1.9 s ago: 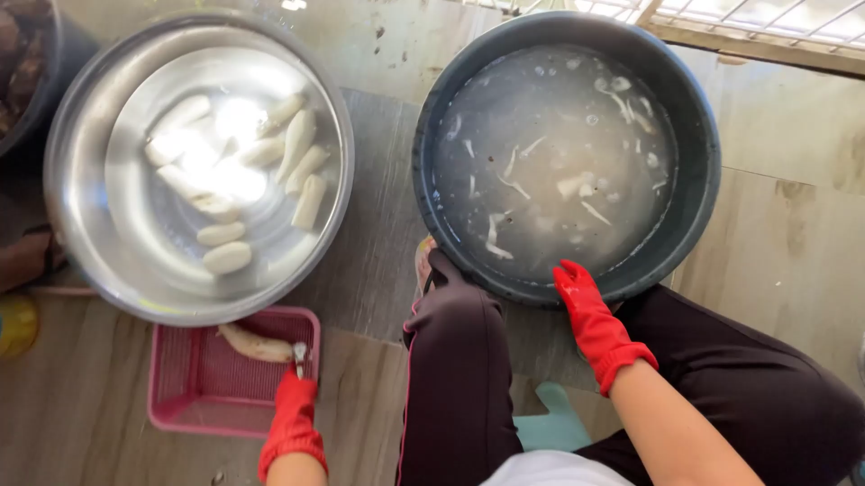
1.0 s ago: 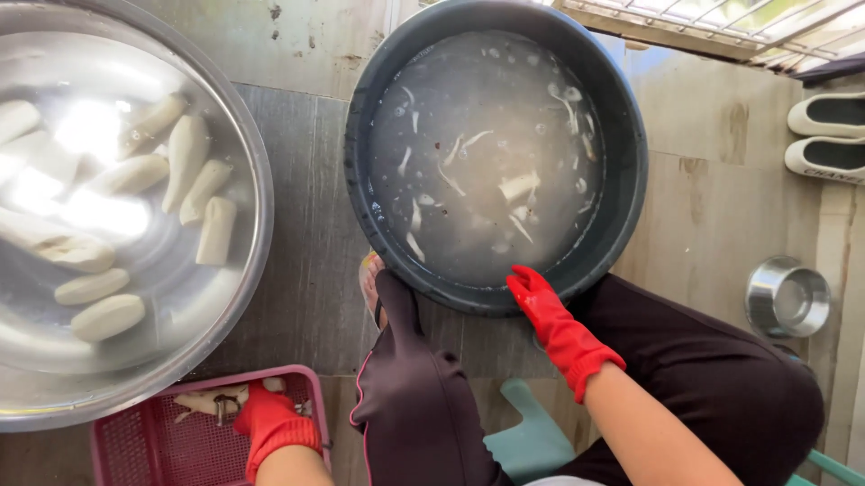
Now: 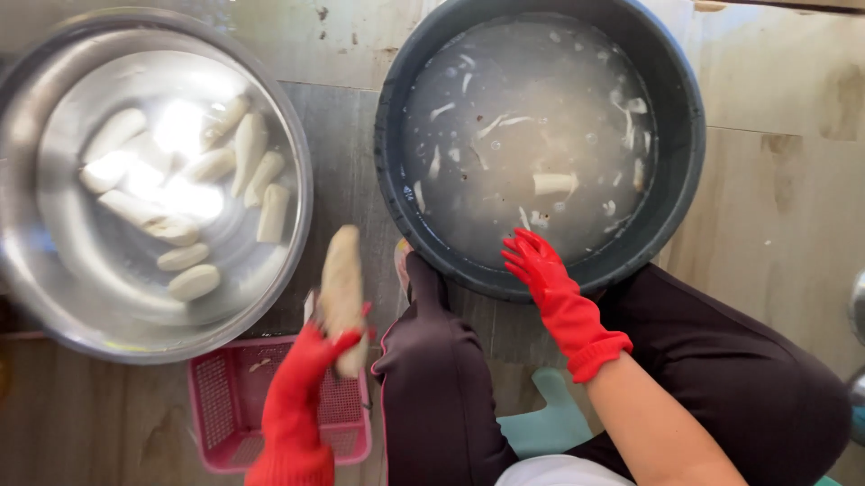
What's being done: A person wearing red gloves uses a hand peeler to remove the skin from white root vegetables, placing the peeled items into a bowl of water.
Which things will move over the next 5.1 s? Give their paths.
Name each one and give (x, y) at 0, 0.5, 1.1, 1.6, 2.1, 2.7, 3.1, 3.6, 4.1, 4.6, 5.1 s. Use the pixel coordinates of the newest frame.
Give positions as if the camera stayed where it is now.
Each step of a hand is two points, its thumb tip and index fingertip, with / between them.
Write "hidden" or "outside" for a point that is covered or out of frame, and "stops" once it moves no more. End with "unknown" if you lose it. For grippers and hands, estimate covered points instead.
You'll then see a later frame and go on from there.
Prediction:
long white cassava root: (343, 300) (560, 204) (556, 227) (592, 158) (744, 124) (680, 156) (671, 155) (660, 152) (638, 170) (630, 179) (622, 192)
metal Y-shaped peeler: (309, 311) (504, 169) (450, 228) (541, 162) (675, 146) (611, 180) (623, 182) (585, 139) (561, 135) (540, 131) (554, 185)
left hand: (362, 331)/(360, 306) (515, 185)/(505, 185) (453, 233)/(445, 226) (543, 176)/(520, 180) (656, 155)/(649, 171) (601, 184)/(580, 196) (612, 189)/(587, 204) (588, 143)/(571, 159) (567, 131)/(550, 152) (540, 134)/(534, 148) (538, 189)/(536, 211)
right hand: (521, 238)/(516, 232) (557, 186)/(545, 178) (542, 223)/(555, 238) (589, 142)/(574, 162) (752, 99)/(685, 113) (693, 144)/(639, 154) (687, 143)/(623, 145) (671, 141)/(614, 170) (637, 201)/(601, 189) (660, 229)/(601, 174) (609, 250)/(585, 175)

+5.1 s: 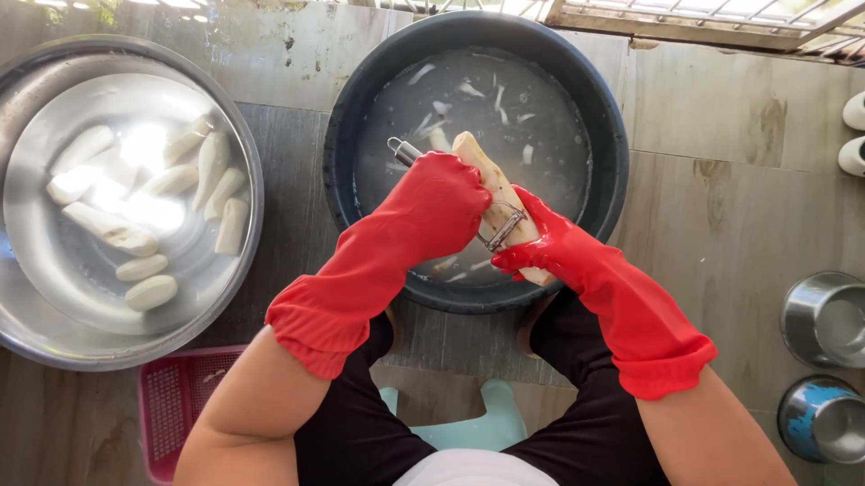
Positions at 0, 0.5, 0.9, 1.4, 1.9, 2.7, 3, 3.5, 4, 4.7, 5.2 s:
long white cassava root: (503, 208) (510, 204) (515, 207) (509, 206) (517, 202) (513, 215) (515, 216) (493, 207) (502, 215) (505, 226) (502, 234)
metal Y-shaped peeler: (466, 203) (437, 159) (406, 140) (443, 166) (448, 169) (400, 138) (395, 134) (443, 131) (467, 206) (430, 180) (401, 158)
left hand: (452, 206)/(450, 226) (443, 162)/(435, 173) (406, 145)/(401, 161) (439, 164)/(440, 178) (448, 168)/(445, 176) (400, 140)/(386, 157) (386, 138)/(378, 157) (448, 129)/(469, 130) (461, 197)/(457, 212) (419, 175)/(424, 186) (396, 155)/(396, 172)
right hand: (494, 260)/(485, 193) (530, 246)/(517, 207) (524, 277)/(520, 203) (508, 273)/(529, 185) (542, 246)/(507, 188) (515, 260)/(498, 191) (518, 262)/(492, 203) (487, 257)/(472, 229) (487, 255)/(485, 213) (496, 275)/(485, 242) (504, 296)/(480, 219)

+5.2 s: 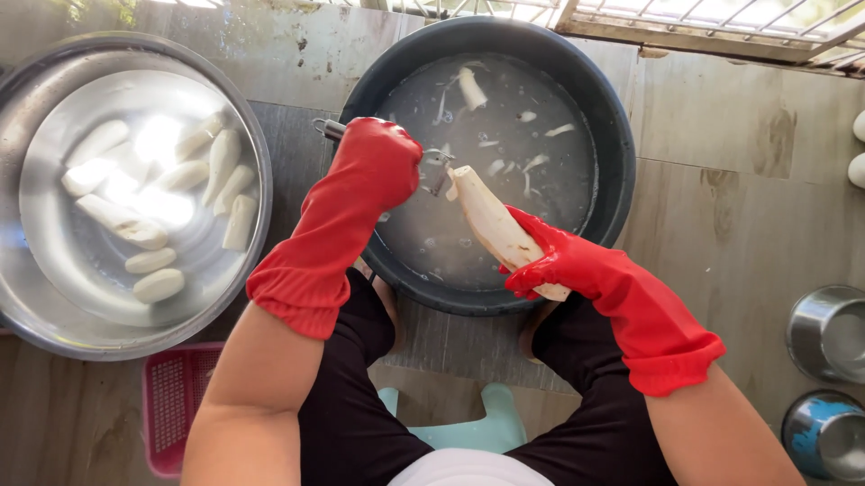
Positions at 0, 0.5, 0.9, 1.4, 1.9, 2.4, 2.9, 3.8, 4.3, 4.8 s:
long white cassava root: (504, 234) (507, 220) (505, 217) (508, 228) (511, 237) (518, 223) (522, 219) (522, 234) (525, 236) (530, 235)
metal Y-shaped peeler: (406, 158) (416, 159) (464, 202) (444, 189) (401, 157) (424, 171) (429, 166) (425, 178) (403, 155) (407, 159)
left hand: (400, 154)/(400, 171) (416, 168)/(413, 173) (463, 206)/(460, 217) (453, 191)/(442, 200) (403, 161)/(400, 175) (431, 175)/(422, 179) (425, 172)/(421, 183) (436, 182)/(428, 190) (404, 156)/(401, 169) (414, 161)/(408, 169)
right hand: (505, 295)/(483, 219) (509, 254)/(484, 226) (499, 265)/(489, 221) (502, 283)/(490, 238) (519, 292)/(494, 238) (529, 264)/(508, 203) (526, 262)/(499, 208) (527, 278)/(505, 254) (539, 276)/(512, 256) (561, 277)/(513, 232)

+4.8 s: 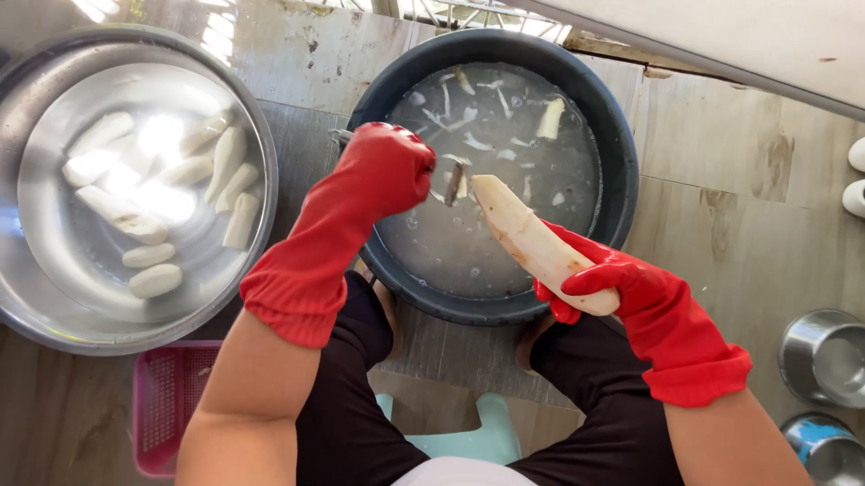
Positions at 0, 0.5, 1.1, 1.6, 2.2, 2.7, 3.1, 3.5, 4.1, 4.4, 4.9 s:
long white cassava root: (538, 248) (532, 258) (537, 237) (518, 250) (525, 245) (526, 246) (532, 249) (525, 240) (539, 247) (535, 247) (536, 263)
metal Y-shaped peeler: (416, 167) (406, 158) (426, 148) (454, 153) (426, 175) (424, 181) (420, 178) (476, 224) (433, 186) (441, 188) (408, 176)
left hand: (423, 170)/(417, 177) (408, 159)/(406, 176) (425, 157)/(422, 164) (458, 170)/(467, 157) (428, 174)/(429, 180) (429, 179)/(428, 188) (420, 185)/(424, 186) (476, 220)/(479, 229) (444, 190)/(440, 192) (444, 191)/(449, 199) (412, 178)/(416, 190)
right hand: (567, 291)/(520, 244) (558, 298)/(513, 260) (579, 267)/(527, 224) (517, 286)/(496, 230) (518, 293)/(503, 224) (513, 294)/(502, 216) (532, 285)/(498, 241) (520, 277)/(506, 225) (543, 286)/(514, 251) (544, 283)/(509, 246) (552, 322)/(517, 286)

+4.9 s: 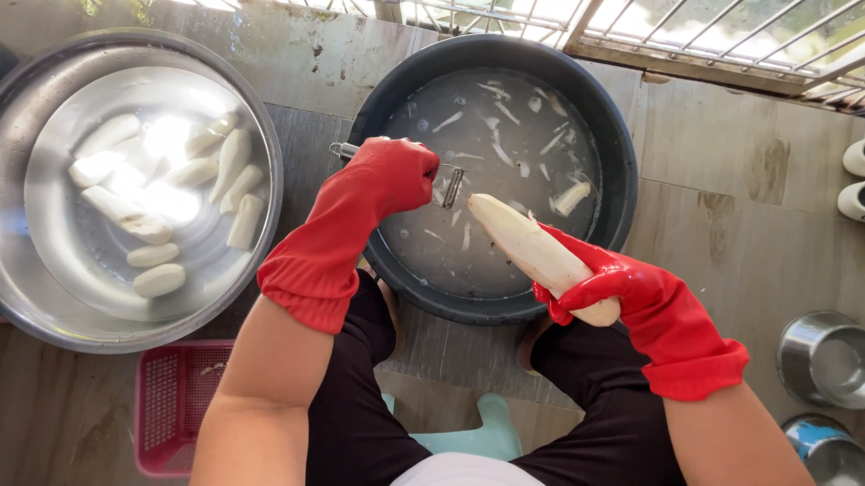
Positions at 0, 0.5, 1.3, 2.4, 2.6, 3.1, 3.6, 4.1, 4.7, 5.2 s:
long white cassava root: (542, 259) (539, 259) (540, 257) (489, 227) (486, 222) (484, 230) (484, 230) (490, 218) (483, 217) (502, 153)
metal Y-shaped peeler: (416, 174) (433, 189) (418, 174) (429, 202) (422, 194) (413, 193) (408, 192) (413, 197) (408, 203) (423, 202)
left hand: (421, 176)/(424, 187) (433, 196)/(441, 207) (422, 178)/(422, 187) (420, 217)/(416, 218) (413, 207)/(409, 209) (404, 207)/(395, 211) (402, 205)/(396, 203) (405, 205)/(397, 204) (402, 214)/(392, 214) (417, 214)/(411, 215)
right hand: (558, 315)/(524, 281) (552, 308)/(523, 278) (560, 319)/(525, 283) (476, 254)/(493, 221) (469, 247)/(490, 229) (520, 242)/(529, 238) (513, 246)/(520, 244) (468, 236)/(498, 237) (469, 254)/(481, 242) (483, 159)/(514, 153)

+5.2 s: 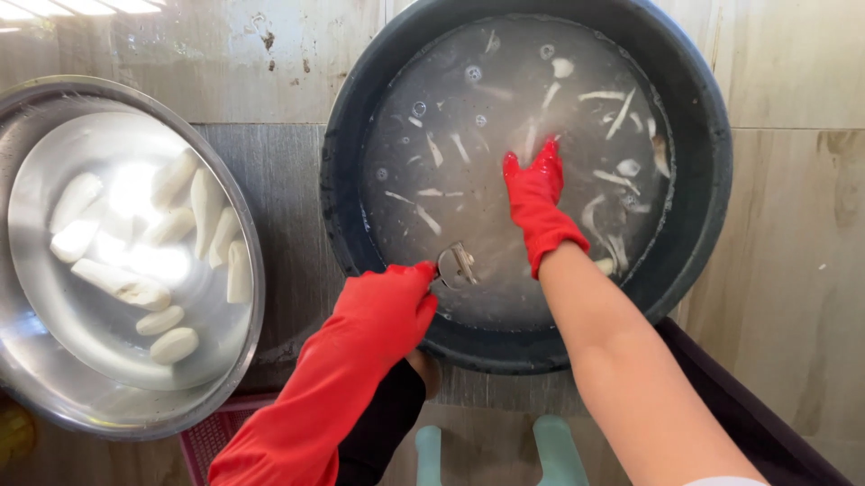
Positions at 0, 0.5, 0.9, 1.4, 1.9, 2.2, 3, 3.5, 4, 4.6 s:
long white cassava root: (535, 138) (536, 125) (523, 134) (523, 206) (557, 228) (632, 180) (634, 188) (645, 192) (657, 236) (662, 296)
metal Y-shaped peeler: (435, 274) (433, 284) (434, 288) (449, 297) (477, 274) (583, 375) (605, 394) (607, 458) (621, 483) (606, 460)
left hand: (430, 294)/(421, 296) (418, 303)/(417, 296) (418, 305)/(414, 305) (451, 321)/(440, 314) (487, 299)/(471, 269) (590, 444)/(565, 328) (613, 468)/(578, 361) outside/(591, 402) outside/(599, 438) outside/(578, 426)
right hand: (509, 152)/(552, 134) (531, 139)/(541, 158) (515, 161)/(543, 138) (502, 245)/(508, 222) (544, 266)/(542, 246) (612, 230)/(559, 228) (599, 220)/(583, 216) (635, 234)/(597, 237) (685, 280)/(598, 278) (682, 361)/(639, 305)

